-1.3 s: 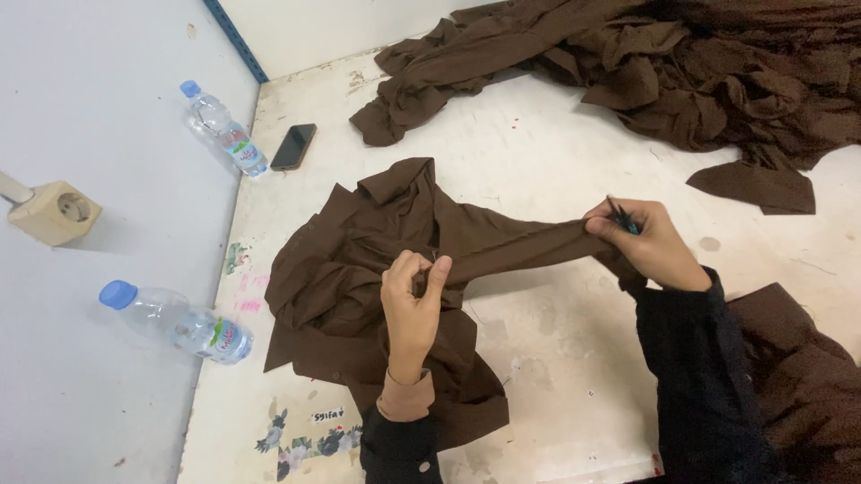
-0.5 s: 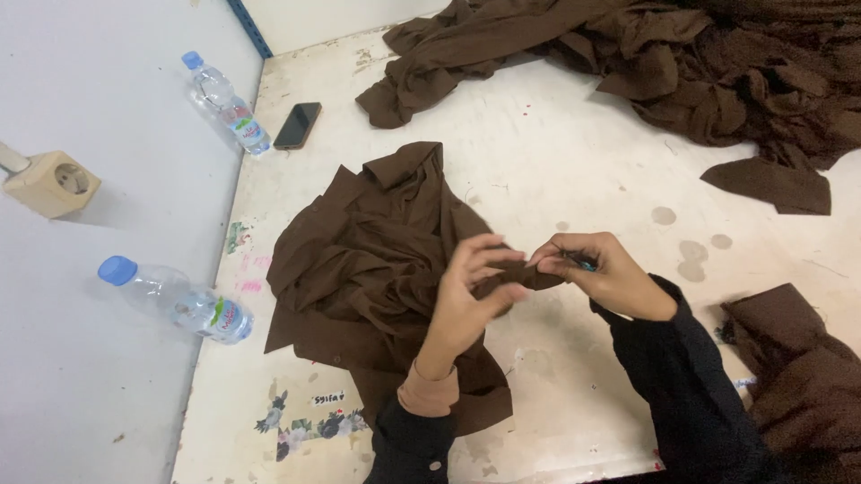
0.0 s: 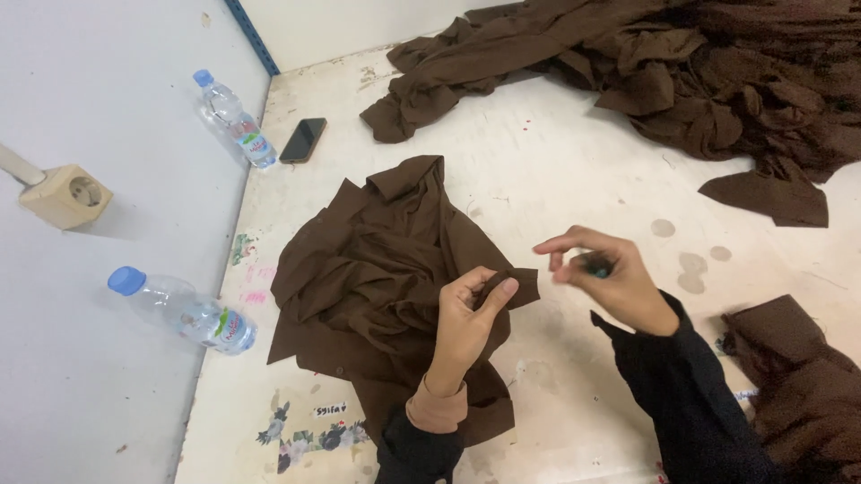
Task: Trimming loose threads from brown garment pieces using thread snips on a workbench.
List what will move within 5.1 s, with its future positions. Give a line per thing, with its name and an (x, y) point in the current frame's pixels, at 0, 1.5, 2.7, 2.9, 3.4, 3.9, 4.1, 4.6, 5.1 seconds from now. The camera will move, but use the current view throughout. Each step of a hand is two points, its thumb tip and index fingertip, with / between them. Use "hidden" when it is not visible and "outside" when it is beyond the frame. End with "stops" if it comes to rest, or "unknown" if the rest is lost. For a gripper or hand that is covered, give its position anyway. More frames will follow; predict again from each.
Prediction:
brown shirt: (387, 282) (491, 335) (501, 388) (521, 406) (514, 398) stops
black and teal thread snips: (596, 268) hidden (615, 288) (720, 290) (760, 303) (616, 316) (616, 317) (620, 318) (625, 323)
left hand: (515, 281)/(514, 291) (461, 434)/(461, 398) (354, 322)/(353, 317) (301, 372)/(307, 353) (271, 401)/(238, 407) (432, 363)/(412, 343) (409, 362)/(414, 360) (379, 358)/(386, 361) (408, 363)/(405, 369)
right hand: (544, 270)/(535, 252) (799, 259)/(796, 224) (602, 282)/(595, 277) (704, 276)/(705, 274) (736, 284)/(741, 270) (604, 311)/(596, 297) (604, 310)/(596, 298) (606, 312)/(598, 301) (604, 313)/(603, 304)

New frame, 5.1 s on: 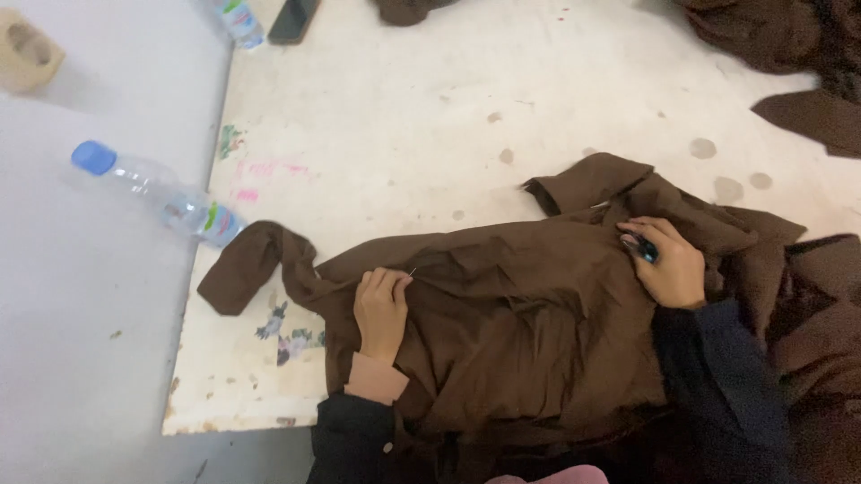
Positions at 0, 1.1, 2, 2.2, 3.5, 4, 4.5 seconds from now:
brown shirt: (518, 316) (555, 323) (553, 318) (563, 323) (713, 306) (730, 371) (751, 448)
black and teal thread snips: (642, 247) (553, 341) (594, 339) (619, 335) (797, 347) hidden hidden
left hand: (407, 279)/(404, 285) (488, 327)/(489, 302) (420, 262)/(391, 244) (417, 266)/(401, 255) (474, 263)/(466, 261) (471, 267)/(464, 245) (469, 260)/(468, 242)
right hand: (620, 236)/(620, 226) (515, 353)/(528, 291) (552, 336)/(570, 307) (565, 324)/(600, 297) (755, 308)/(794, 308) unknown

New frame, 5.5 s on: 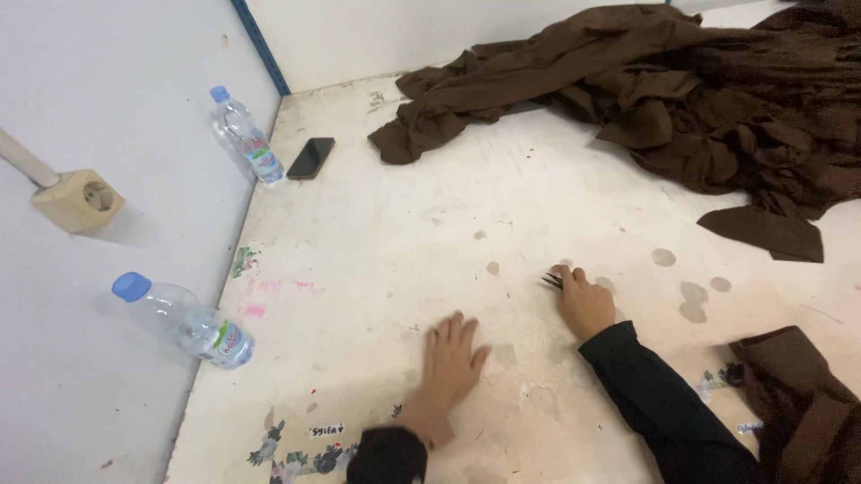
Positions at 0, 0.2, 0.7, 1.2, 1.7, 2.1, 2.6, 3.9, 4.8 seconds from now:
brown shirt: (498, 78) (498, 78) (498, 78) (466, 95) (440, 178) (439, 278) (437, 306) (512, 386) (501, 385)
black and teal thread snips: (554, 280) (555, 281) (548, 275) (549, 280) (548, 281) (555, 292) (516, 301) (569, 265) (548, 292)
left hand: (487, 344)/(475, 319) (464, 278)/(448, 261) (431, 155)/(418, 134) (420, 175)/(412, 179) (419, 305)/(411, 312) (423, 452)/(408, 462) (406, 374)/(377, 351) (366, 420)/(348, 356) (430, 426)/(431, 371)
right hand: (570, 288)/(560, 269) (566, 295)/(559, 271) (564, 286)/(549, 256) (564, 292)/(548, 262) (556, 294)/(545, 269) (553, 282)/(538, 267) (525, 312)/(506, 291) (542, 267)/(563, 233) (523, 296)/(532, 289)

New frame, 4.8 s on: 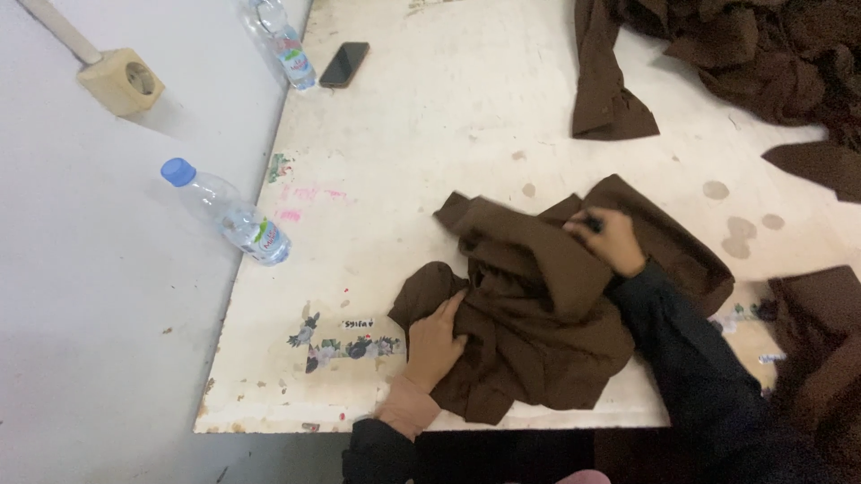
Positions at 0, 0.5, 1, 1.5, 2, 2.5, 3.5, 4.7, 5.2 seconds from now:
brown shirt: (538, 302) (570, 287) (569, 168) (538, 182) (553, 166) (560, 163) (556, 170) (562, 177) (576, 176)
black and teal thread snips: (592, 223) (684, 176) outside (705, 187) (626, 237) (627, 245) (610, 259) (658, 253) (636, 235)
left hand: (459, 338)/(465, 289) (387, 305)/(408, 296) (332, 220)/(331, 197) (361, 252)/(359, 219) (493, 375)/(497, 304) (532, 258)/(542, 256) (555, 301)/(561, 276) (474, 292)/(460, 280) (539, 234)/(559, 232)
right hand: (565, 225)/(575, 219) (774, 190)/(794, 192) (827, 54)/(860, 38) (505, 322)/(485, 296) (615, 238)/(611, 229) (588, 241)/(592, 244) (580, 251)/(586, 265) (633, 233)/(639, 222) (627, 216)/(596, 213)

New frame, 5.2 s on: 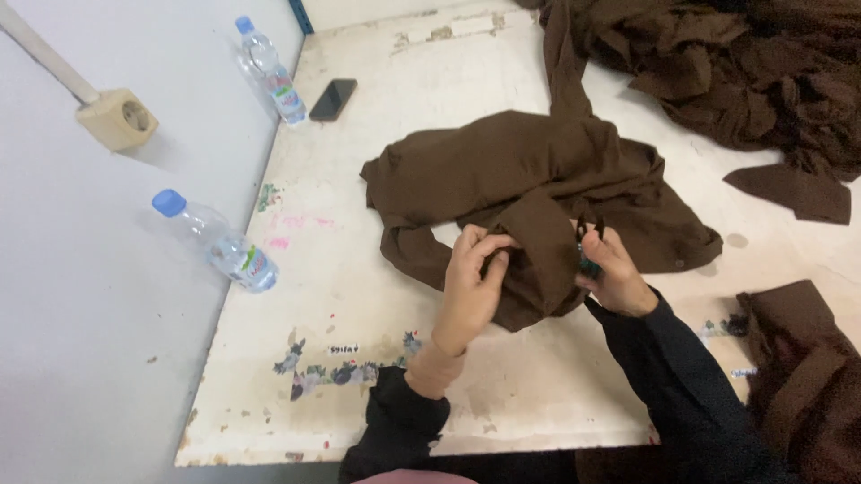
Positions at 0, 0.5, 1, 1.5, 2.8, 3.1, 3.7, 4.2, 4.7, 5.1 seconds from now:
brown shirt: (531, 195) (532, 179) (538, 169) (530, 170) (540, 169) (541, 170) (542, 183) (535, 179) stops
black and teal thread snips: (589, 247) (657, 176) (557, 253) (621, 222) (642, 220) (591, 237) (637, 193) (605, 277) (570, 270) (589, 230)
left hand: (498, 248)/(516, 246) (485, 205)/(469, 209) (477, 188)/(507, 186) (511, 240)/(469, 193) (528, 244)/(505, 175) (526, 232)/(500, 176) (523, 276)/(518, 267) (492, 255)/(480, 242) (435, 257)/(420, 208) (450, 239)/(429, 189)
right hand: (579, 230)/(554, 228) (604, 163)/(612, 169) (534, 228)/(521, 227) (563, 211)/(559, 187) (588, 204)/(579, 187) (548, 252)/(538, 227) (592, 173)/(593, 151) (555, 257)/(545, 251) (534, 277)/(534, 290) (536, 233)/(533, 234)

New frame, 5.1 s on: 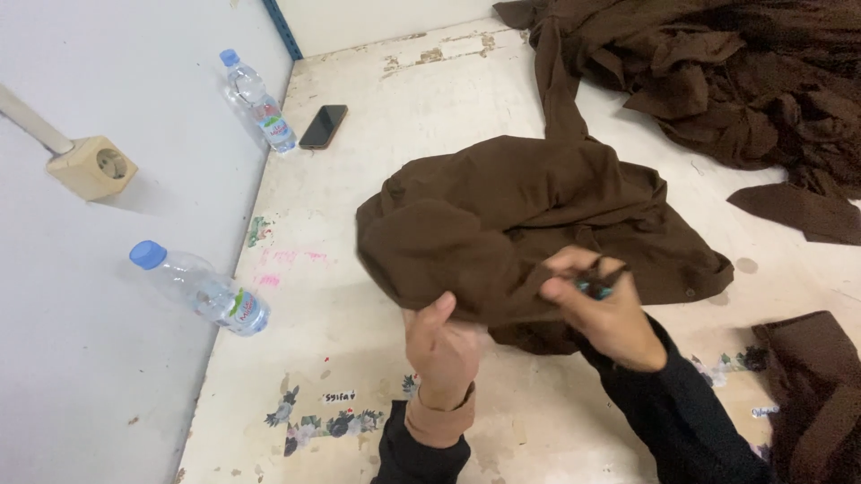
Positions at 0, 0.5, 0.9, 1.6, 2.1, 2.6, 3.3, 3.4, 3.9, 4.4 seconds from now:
brown shirt: (531, 229) (540, 229) (554, 229) (548, 227) (546, 227) (548, 228) (551, 226) stops
black and teal thread snips: (599, 282) (661, 278) (640, 315) (646, 337) (587, 296) (578, 295) (637, 350) (637, 339) (633, 322) (612, 341)
left hand: (449, 300)/(424, 245) (522, 306)/(473, 251) (533, 312)/(504, 352) (517, 300)/(485, 258) (513, 320)/(458, 263) (520, 328)/(468, 272) (504, 298)/(469, 252) (511, 305)/(470, 254) (526, 305)/(507, 270) (522, 301)/(461, 255)
right hand: (541, 286)/(538, 286) (599, 254)/(607, 228) (604, 282)/(582, 291) (604, 330)/(586, 342) (566, 300)/(583, 270) (561, 298)/(568, 286) (600, 343)/(596, 364) (597, 349)/(586, 337) (589, 320)/(582, 309) (583, 322)/(569, 336)

